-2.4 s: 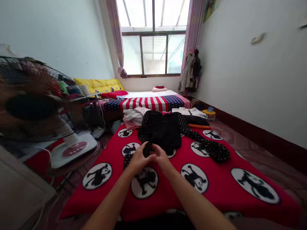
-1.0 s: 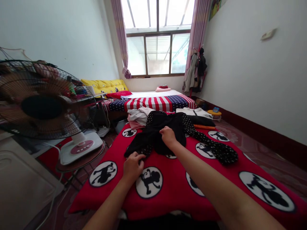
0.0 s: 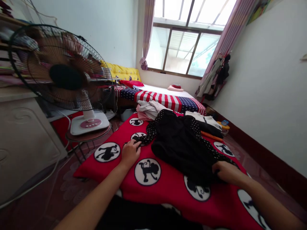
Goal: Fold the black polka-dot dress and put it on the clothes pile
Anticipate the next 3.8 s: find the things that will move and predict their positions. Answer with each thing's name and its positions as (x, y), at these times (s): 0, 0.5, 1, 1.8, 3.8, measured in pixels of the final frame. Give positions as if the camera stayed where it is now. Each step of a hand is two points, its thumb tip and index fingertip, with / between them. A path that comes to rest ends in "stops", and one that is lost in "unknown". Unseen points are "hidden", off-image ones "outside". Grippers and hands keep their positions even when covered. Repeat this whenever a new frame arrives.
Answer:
black dress with polka-dot sleeves: (181, 147) (186, 149) (190, 148) (175, 150) (177, 146)
left hand: (139, 147)/(141, 143) (138, 148)/(142, 143) (153, 132)/(152, 127) (137, 147)/(135, 141) (131, 140)/(137, 139)
right hand: (221, 173)/(213, 173) (161, 160)/(157, 155) (172, 155)/(172, 151) (206, 170)/(209, 163) unknown

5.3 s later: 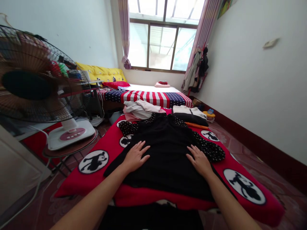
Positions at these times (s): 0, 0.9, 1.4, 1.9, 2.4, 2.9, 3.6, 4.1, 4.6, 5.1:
black dress with polka-dot sleeves: (165, 150) (165, 150) (162, 146) (164, 145) (168, 144) (171, 146) (163, 142) (162, 141) (164, 141) (167, 141)
left hand: (149, 156)/(150, 146) (149, 154)/(150, 146) (148, 125)/(144, 118) (140, 116)/(140, 113) (148, 124)/(148, 122) (153, 127)/(154, 123) (154, 125)/(155, 125) (154, 125)/(155, 122) (154, 128)/(151, 122) (155, 128)/(152, 122)
right hand: (188, 154)/(188, 147) (188, 153)/(188, 147) (188, 154)/(188, 148) (189, 155)/(188, 148) (188, 132)/(192, 128) (200, 131)/(200, 131) (156, 117)/(159, 112) (155, 115)/(154, 111) (170, 118)/(173, 113) (178, 116)/(182, 111)

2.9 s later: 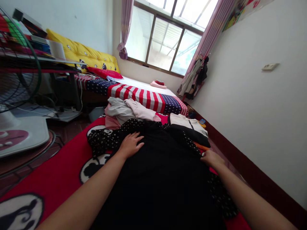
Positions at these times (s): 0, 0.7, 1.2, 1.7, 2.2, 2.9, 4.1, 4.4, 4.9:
black dress with polka-dot sleeves: (162, 167) (153, 162) (152, 163) (154, 161) (158, 161) (152, 171) stops
left hand: (144, 142)/(145, 136) (145, 141)/(146, 140) (145, 142)/(147, 136) (144, 143)/(142, 134) (145, 144)/(143, 134) (145, 144)/(143, 135) (138, 152)/(139, 142) (124, 158)/(124, 150) (114, 156)/(112, 154)
right hand: (204, 156)/(203, 156) (148, 127)/(153, 121) (148, 124)/(148, 118) (167, 132)/(172, 125) (177, 130)/(183, 124) (160, 150)/(158, 142) (176, 167)/(178, 157) (175, 181)/(175, 167) (178, 182)/(176, 176)

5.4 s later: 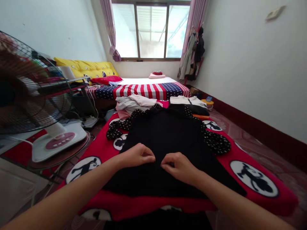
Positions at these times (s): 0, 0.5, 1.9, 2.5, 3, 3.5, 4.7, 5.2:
black dress with polka-dot sleeves: (163, 143) (163, 143) (163, 149) (171, 149) (162, 148) (160, 154) (154, 140) (155, 137)
left hand: (155, 162)/(158, 159) (144, 149)/(144, 138) (107, 125)/(108, 123) (174, 136)/(182, 131) (121, 158)/(119, 148) (122, 158)/(120, 153) (123, 162)/(124, 157) (126, 166)/(125, 159)
right hand: (165, 164)/(160, 165) (196, 151)/(198, 143) (170, 154)/(167, 148) (177, 151)/(173, 148) (179, 143)/(175, 137) (180, 119)/(173, 122) (178, 127)/(179, 128) (154, 114)/(155, 115)

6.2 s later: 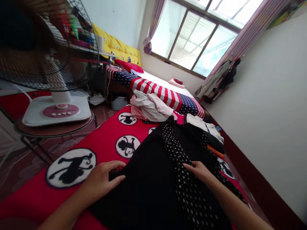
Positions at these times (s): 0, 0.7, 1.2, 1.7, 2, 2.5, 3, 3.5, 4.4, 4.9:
black dress with polka-dot sleeves: (172, 167) (188, 176) (189, 172) (183, 163) (183, 163) (181, 160) (179, 156) (179, 162) (190, 184) (194, 185)
left hand: (123, 175)/(126, 168) (161, 197)/(163, 177) (174, 208)/(180, 203) (157, 150)/(157, 145) (156, 152)/(160, 149) (156, 152)/(160, 150) (156, 152)/(160, 151) (155, 151)/(159, 149) (156, 179)/(158, 171) outside/(158, 215)
right hand: (183, 165)/(188, 170) (214, 111)/(208, 114) (211, 153)/(211, 151) (181, 136)/(184, 131) (189, 132)/(190, 133) (178, 121)/(181, 117) (178, 114)/(179, 114) (166, 141)/(166, 134) (178, 187)/(172, 183) (180, 189)/(171, 186)

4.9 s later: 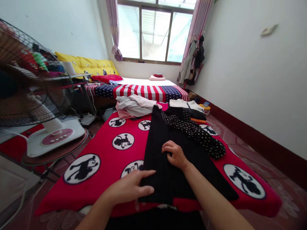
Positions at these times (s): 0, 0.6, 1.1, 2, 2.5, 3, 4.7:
black dress with polka-dot sleeves: (177, 146) (178, 145) (180, 146) (182, 145) (182, 147) (179, 145) (176, 133)
left hand: (152, 189)/(155, 173) (158, 158)/(162, 153) (167, 150)/(167, 141) (168, 149)/(166, 140) (164, 147)/(164, 137) (162, 144)/(160, 135) unknown
right hand: (170, 154)/(162, 154) (171, 150)/(166, 148) (198, 139)/(202, 132) (212, 115)/(214, 116) (183, 125)/(180, 125) (183, 127)/(181, 123) (154, 118)/(153, 116)

